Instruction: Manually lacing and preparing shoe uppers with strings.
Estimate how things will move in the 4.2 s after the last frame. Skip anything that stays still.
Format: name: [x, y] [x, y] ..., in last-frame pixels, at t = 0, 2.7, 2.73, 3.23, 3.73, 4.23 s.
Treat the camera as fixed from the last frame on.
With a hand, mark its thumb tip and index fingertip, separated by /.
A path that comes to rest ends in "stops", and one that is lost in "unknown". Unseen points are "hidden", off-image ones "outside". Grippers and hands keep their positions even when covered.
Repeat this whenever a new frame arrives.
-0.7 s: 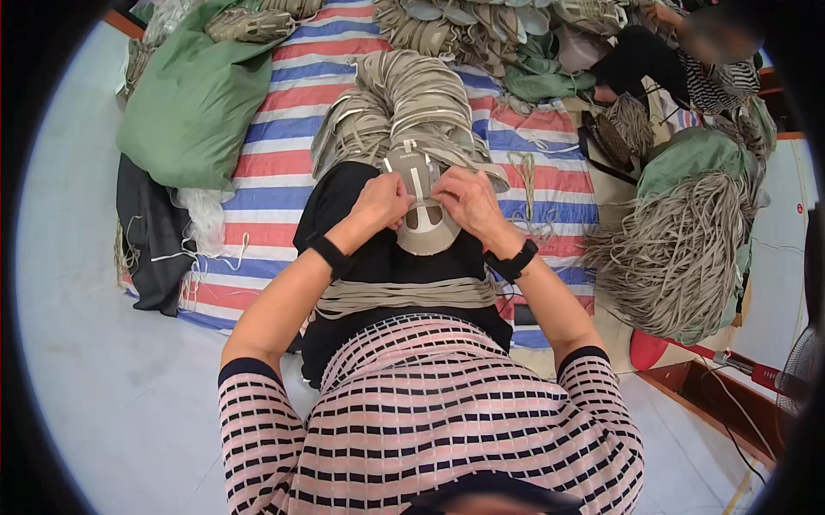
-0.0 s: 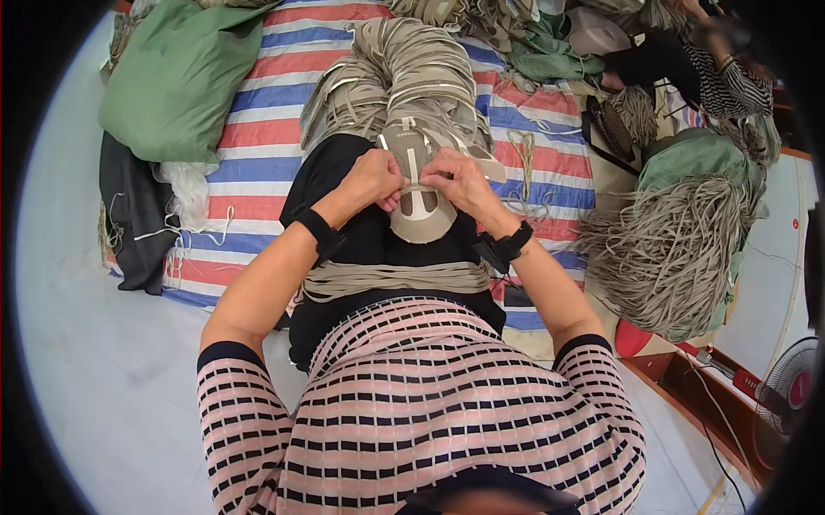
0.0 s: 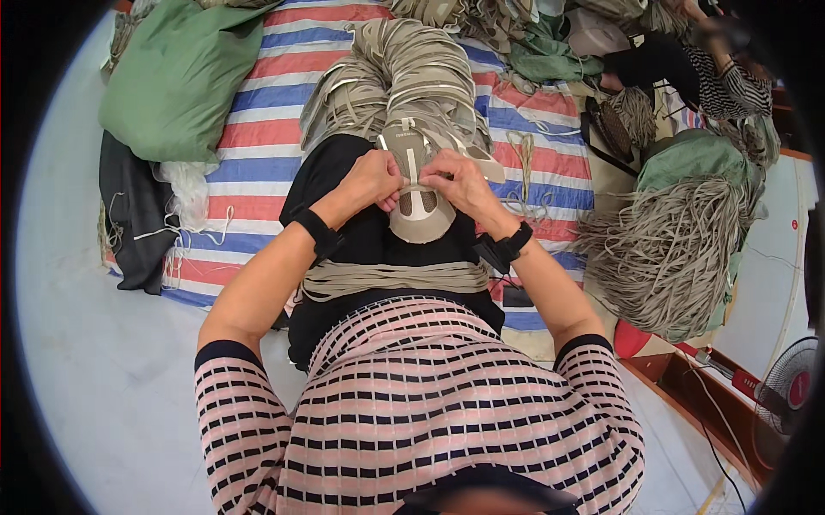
flat beige shoelace: [416, 188] [446, 23] [441, 16] [412, 45] [423, 45] [407, 60]
left hand: [404, 181]/[394, 183] [397, 2]/outside outside [402, 1]/[407, 5] outside outside/[410, 4]
right hand: [427, 182]/[426, 176] outside outside outside outside outside

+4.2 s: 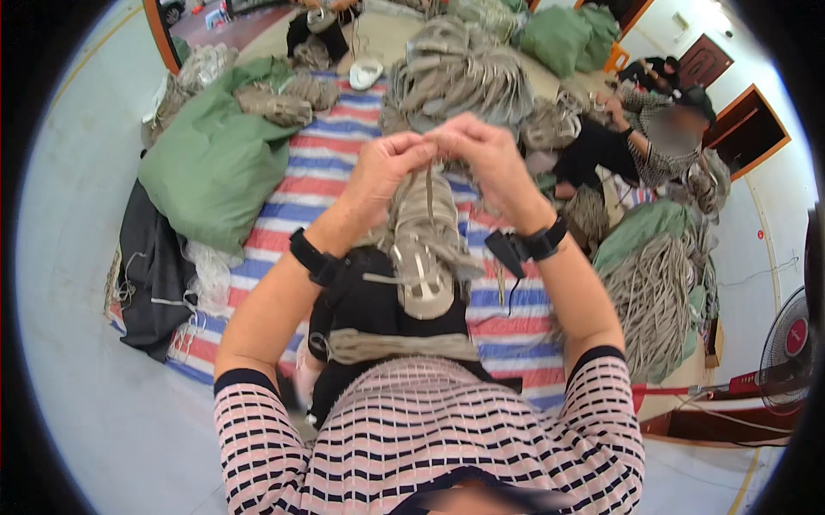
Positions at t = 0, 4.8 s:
flat beige shoelace: [429, 187] [422, 275]
left hand: [427, 152]/[430, 153] [243, 174]/[243, 182]

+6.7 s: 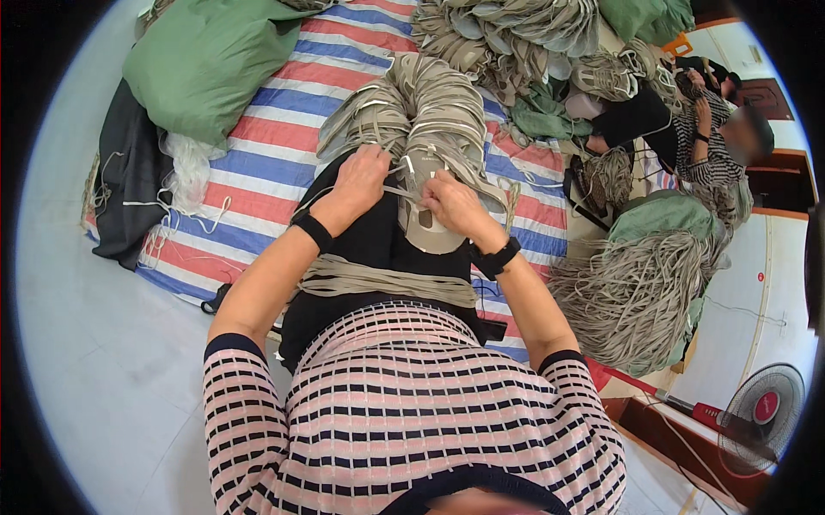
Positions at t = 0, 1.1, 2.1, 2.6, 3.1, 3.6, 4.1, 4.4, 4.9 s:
flat beige shoelace: [400, 192] [411, 209] [408, 208] [410, 212] [411, 215] [429, 200] [425, 200] [407, 201] [412, 198]
left hand: [381, 172]/[385, 165] [406, 209]/[403, 208] [404, 215]/[400, 204] [409, 213]/[402, 205] [407, 215]/[401, 205] [413, 220]/[403, 200] [401, 193]/[412, 194] [392, 192]/[393, 192] [383, 186]/[385, 179]
right hand: [428, 202]/[432, 196] [419, 202]/[412, 206] [422, 194]/[416, 191] [419, 206]/[415, 202] [423, 210]/[415, 207] [479, 155]/[470, 147] [500, 146]/[500, 131] [430, 197]/[432, 182] [463, 171]/[454, 161]

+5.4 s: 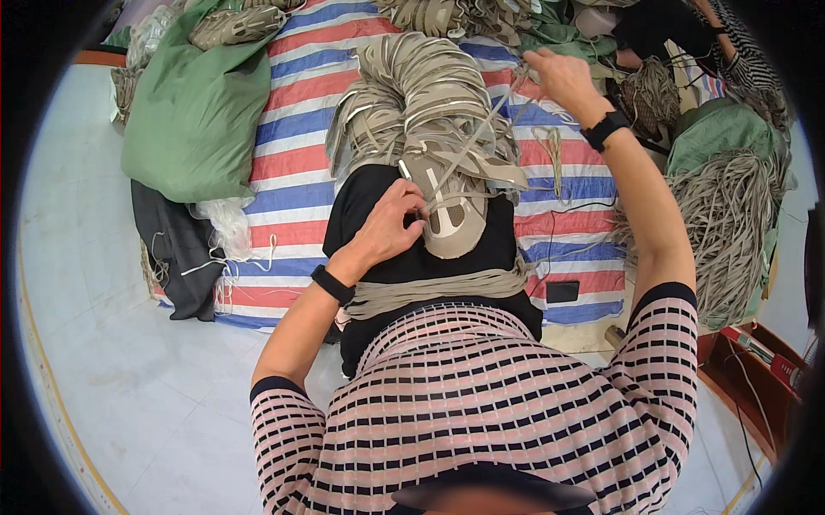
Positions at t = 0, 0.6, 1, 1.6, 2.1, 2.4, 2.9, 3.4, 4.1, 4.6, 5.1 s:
flat beige shoelace: [451, 174] [459, 175] [454, 190] [429, 193] [436, 193] [434, 186] [456, 191] [442, 190] [451, 192] [455, 195] [462, 182]
left hand: [419, 218]/[419, 210] [439, 193]/[431, 186] [441, 172]/[436, 177] [176, 263]/[183, 268] [207, 311]/[210, 316] [241, 231]/[240, 232] [435, 170]/[429, 164] [430, 183]/[426, 177] [444, 197]/[444, 188] [450, 192]/[455, 182] [459, 193]/[464, 192]
right hand: [538, 74]/[525, 60] [532, 80]/[540, 77] [510, 188]/[497, 204] [544, 191]/[542, 188] [675, 326]/[677, 321] [664, 345]/[666, 342] [502, 177]/[493, 179] [464, 190]/[465, 191] [466, 200]/[470, 202] [466, 196]/[467, 201] [474, 203]/[469, 170]

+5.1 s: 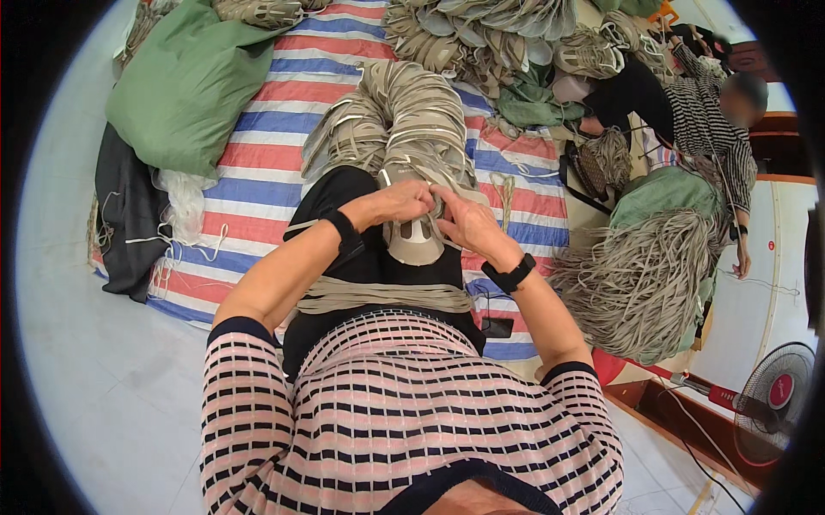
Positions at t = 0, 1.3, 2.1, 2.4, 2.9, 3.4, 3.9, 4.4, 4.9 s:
flat beige shoelace: [428, 203] [405, 207] [384, 200] [412, 208] [424, 212] [420, 214] [419, 211] [415, 212] [402, 207]
left hand: [423, 213]/[427, 215] [404, 169]/[401, 166] [259, 168]/[259, 145] [401, 206]/[411, 191] [415, 207]/[418, 201] [402, 204]/[410, 199] [405, 205]/[408, 197] [395, 197]/[400, 191] [389, 154]/[384, 160]
right hand: [437, 224]/[438, 193] [437, 224]/[436, 211] [445, 213]/[431, 205] [451, 219]/[431, 203] [439, 222]/[438, 215] [441, 216]/[435, 217] [447, 207]/[448, 201] [441, 211]/[446, 204] [434, 206]/[432, 198]

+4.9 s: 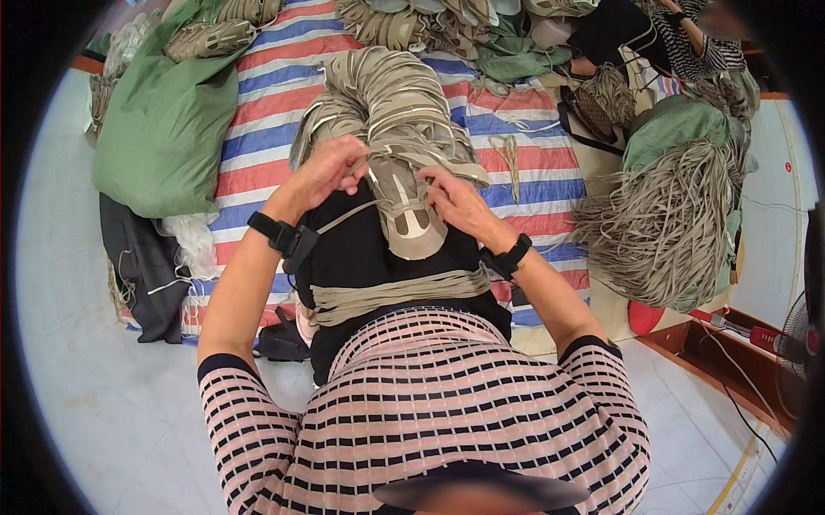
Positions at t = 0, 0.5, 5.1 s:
beige shoe upper with white stripes: [409, 210] [409, 212] [446, 462]
flat beige shoelace: [397, 197] [377, 188] hidden
left hand: [366, 149]/[364, 156] [344, 150]/[344, 155] unknown

